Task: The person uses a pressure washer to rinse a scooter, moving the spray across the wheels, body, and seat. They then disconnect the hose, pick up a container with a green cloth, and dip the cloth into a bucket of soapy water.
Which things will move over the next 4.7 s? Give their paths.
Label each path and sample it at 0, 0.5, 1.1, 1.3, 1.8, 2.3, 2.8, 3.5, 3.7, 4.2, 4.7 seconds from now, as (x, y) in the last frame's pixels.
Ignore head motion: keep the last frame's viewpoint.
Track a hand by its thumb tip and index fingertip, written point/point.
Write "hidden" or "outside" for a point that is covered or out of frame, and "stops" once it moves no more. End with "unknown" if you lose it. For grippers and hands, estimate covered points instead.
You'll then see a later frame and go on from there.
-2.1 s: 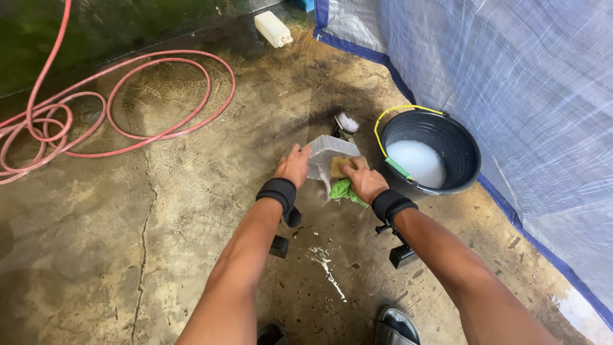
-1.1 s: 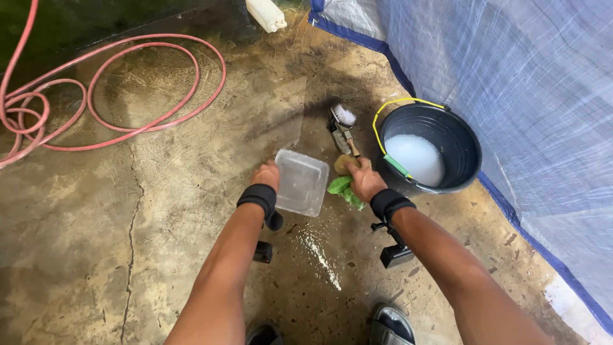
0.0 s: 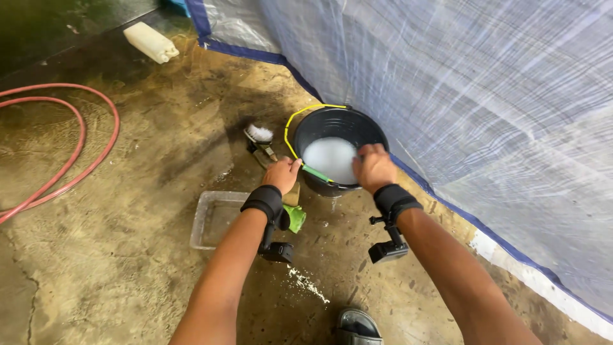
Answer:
black bucket with yellow handle: (339, 150) (342, 147) (336, 159) (334, 163) (303, 151) (239, 139) (185, 137) (189, 147) (190, 145) (188, 143) (185, 140)
left hand: (300, 161)/(292, 168) (308, 159)/(297, 162) (297, 163)/(292, 165) (293, 166)/(287, 171) (262, 156)/(258, 152) (200, 158)/(196, 145) (148, 174)/(137, 156) (155, 183)/(145, 170) (155, 182)/(144, 168) (156, 181)/(145, 167) (151, 179)/(140, 164)
right hand: (355, 161)/(362, 154) (386, 162)/(389, 159) (378, 167)/(385, 163) (376, 169)/(384, 165) (356, 155)/(353, 138) (296, 143)/(289, 125) (245, 140)/(241, 128) (242, 149)/(243, 137) stops

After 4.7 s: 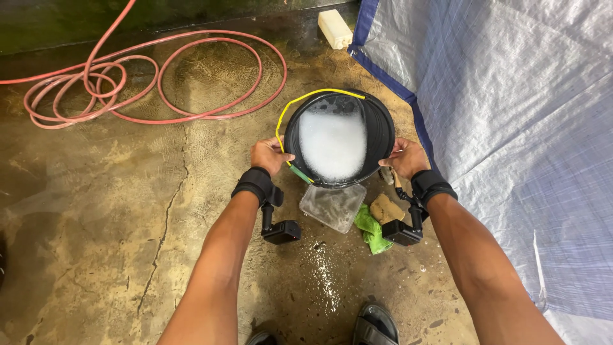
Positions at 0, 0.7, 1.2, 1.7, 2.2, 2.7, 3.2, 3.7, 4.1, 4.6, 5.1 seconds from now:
black bucket with yellow handle: (339, 138) (336, 137) (336, 139) (330, 142) (326, 135) (323, 123) stops
small wooden-handled paintbrush: (397, 180) (397, 180) (397, 180) (397, 180) (397, 180) (397, 180) (397, 180) (397, 180) (397, 180) (391, 176) (345, 191)
left hand: (293, 157)/(292, 140) (289, 156)/(286, 138) (287, 159)/(284, 141) (281, 160)/(280, 144) (281, 149)/(278, 139) (282, 132)/(277, 124) (287, 121)/(258, 101) (338, 125)/(323, 97) (376, 146)/(379, 136) (367, 147)/(373, 135) (335, 162)/(342, 153)
right hand: (379, 163)/(388, 156) (377, 161)/(387, 155) (374, 163)/(382, 154) (370, 164)/(379, 157) (368, 150)/(372, 129) (370, 140)/(377, 122) (384, 149)/(395, 133) (397, 169)/(402, 157) (388, 183)/(394, 182) (392, 194)/(399, 193) (359, 209)/(356, 203)

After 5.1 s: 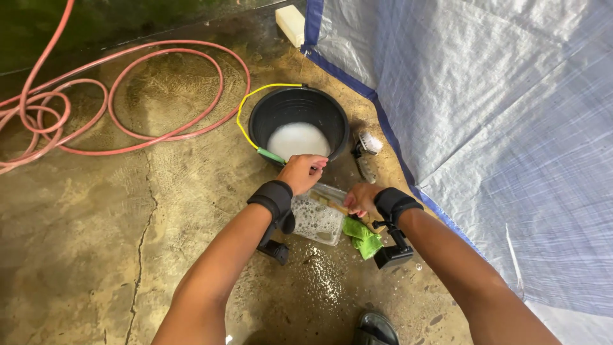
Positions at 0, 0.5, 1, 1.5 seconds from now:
tan sponge: (365, 219) (369, 218) (347, 200) (319, 205)
small wooden-handled paintbrush: (334, 203) (314, 224) stops
left hand: (319, 170)/(325, 160) (304, 186)/(311, 175) (302, 190)/(309, 179) (297, 203)/(305, 190)
right hand: (350, 213)/(346, 207) (370, 226)/(369, 197) (350, 199)/(347, 180) (322, 215)/(316, 204)

